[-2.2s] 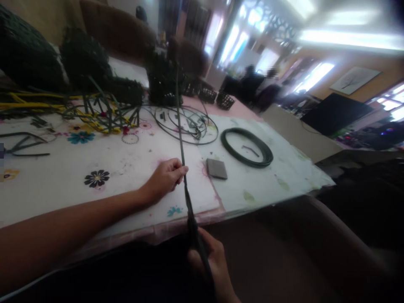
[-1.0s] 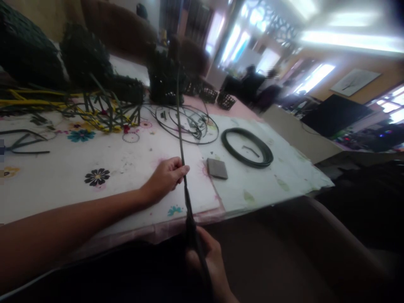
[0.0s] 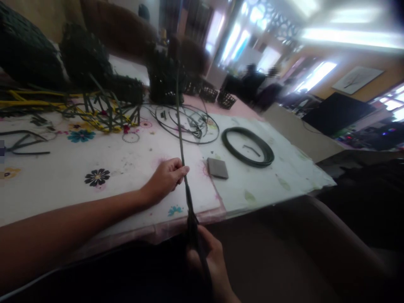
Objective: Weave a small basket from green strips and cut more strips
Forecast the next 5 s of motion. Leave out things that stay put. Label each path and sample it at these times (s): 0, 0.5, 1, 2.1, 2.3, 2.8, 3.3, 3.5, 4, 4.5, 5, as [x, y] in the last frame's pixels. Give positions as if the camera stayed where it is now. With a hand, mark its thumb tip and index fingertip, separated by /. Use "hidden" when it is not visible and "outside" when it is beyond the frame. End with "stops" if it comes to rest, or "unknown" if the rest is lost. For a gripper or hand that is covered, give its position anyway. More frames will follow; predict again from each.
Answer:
right hand: [184, 251]/[184, 236] [184, 253]/[184, 244] [185, 249]/[184, 236] [183, 251]/[185, 241] [182, 251]/[184, 235] [184, 249]/[185, 244] [184, 252]/[185, 238] [186, 250]/[185, 243] [183, 250]/[184, 236] [187, 250]/[185, 243] [186, 249]/[184, 235]

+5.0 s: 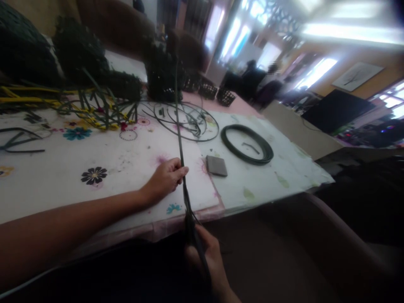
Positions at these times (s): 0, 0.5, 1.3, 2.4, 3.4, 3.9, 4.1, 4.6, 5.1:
right hand: [185, 247]/[183, 233] [182, 252]/[182, 234] [181, 249]/[182, 234] [183, 245]/[182, 234] [186, 248]/[184, 242] [183, 249]/[182, 233] [182, 246]/[182, 231] stops

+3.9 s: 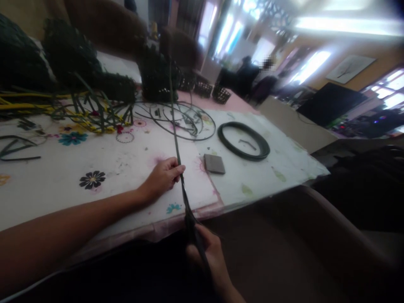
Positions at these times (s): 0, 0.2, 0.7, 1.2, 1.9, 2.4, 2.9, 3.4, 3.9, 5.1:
right hand: [184, 247]/[183, 232] [183, 244]/[183, 230] [183, 242]/[184, 231] [186, 238]/[184, 229] [187, 245]/[185, 238] [187, 247]/[185, 233] [183, 248]/[183, 235] [185, 246]/[185, 242] [184, 246]/[184, 234] [184, 249]/[184, 243]

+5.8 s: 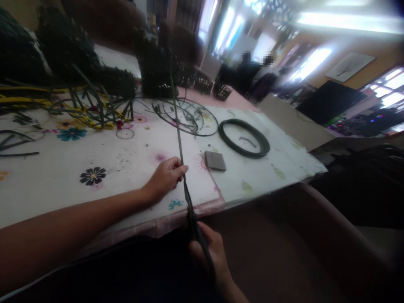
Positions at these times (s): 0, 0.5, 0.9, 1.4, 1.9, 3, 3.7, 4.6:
black scissors: [193, 219] [192, 217] [190, 218] [193, 218] [191, 218] [191, 218] [191, 217] [185, 199]
long green strip: [180, 141] [181, 141] [177, 139] [182, 142] [182, 142] [179, 140] [178, 139] [164, 121]
left hand: [187, 166]/[180, 171] [189, 168]/[182, 174] [186, 163]/[178, 169] [191, 168]/[183, 175] [189, 168]/[183, 174] [187, 165]/[180, 170] [186, 163]/[179, 168] [177, 144]/[168, 152]
right hand: [187, 243]/[187, 238] [185, 241]/[185, 231] [186, 244]/[185, 234] [187, 242]/[186, 233] [184, 243]/[184, 229] [185, 243]/[185, 237] [185, 241]/[186, 236] [181, 221]/[180, 211]

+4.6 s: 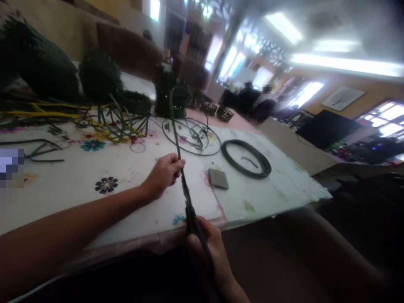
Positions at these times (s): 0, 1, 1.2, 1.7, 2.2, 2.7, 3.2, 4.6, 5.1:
black scissors: [190, 214] [181, 200] [182, 198] [182, 201] [184, 199] [182, 196] [180, 197] [187, 205] [187, 208]
long green strip: [177, 141] [165, 127] [169, 132] [165, 128] [172, 134] [172, 132] [170, 129] [173, 141] [176, 145]
left hand: [185, 161]/[177, 167] [177, 148]/[169, 156] [180, 150]/[171, 160] [176, 146]/[168, 156] [181, 152]/[171, 162] [180, 149]/[170, 159] [176, 146]/[168, 153] [183, 155]/[174, 163] [184, 157]/[175, 165]
right hand: [186, 235]/[184, 225] [175, 220]/[176, 211] [175, 220]/[176, 210] [177, 222]/[177, 213] [179, 220]/[178, 212] [175, 215]/[175, 206] [175, 218]/[174, 209] [182, 227]/[180, 216] [181, 232]/[180, 219]

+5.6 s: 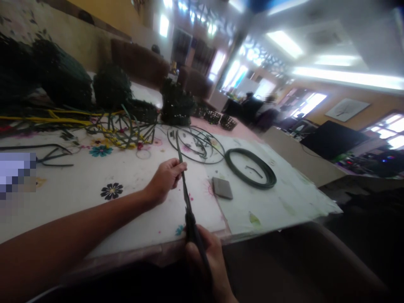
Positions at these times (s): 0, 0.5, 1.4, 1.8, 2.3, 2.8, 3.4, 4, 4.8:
right hand: [185, 244]/[183, 236] [187, 241]/[184, 231] [188, 244]/[186, 239] [186, 247]/[185, 237] [186, 247]/[185, 246] [187, 246]/[184, 238] [186, 247]/[185, 232] [186, 248]/[186, 235] [184, 252]/[184, 240]

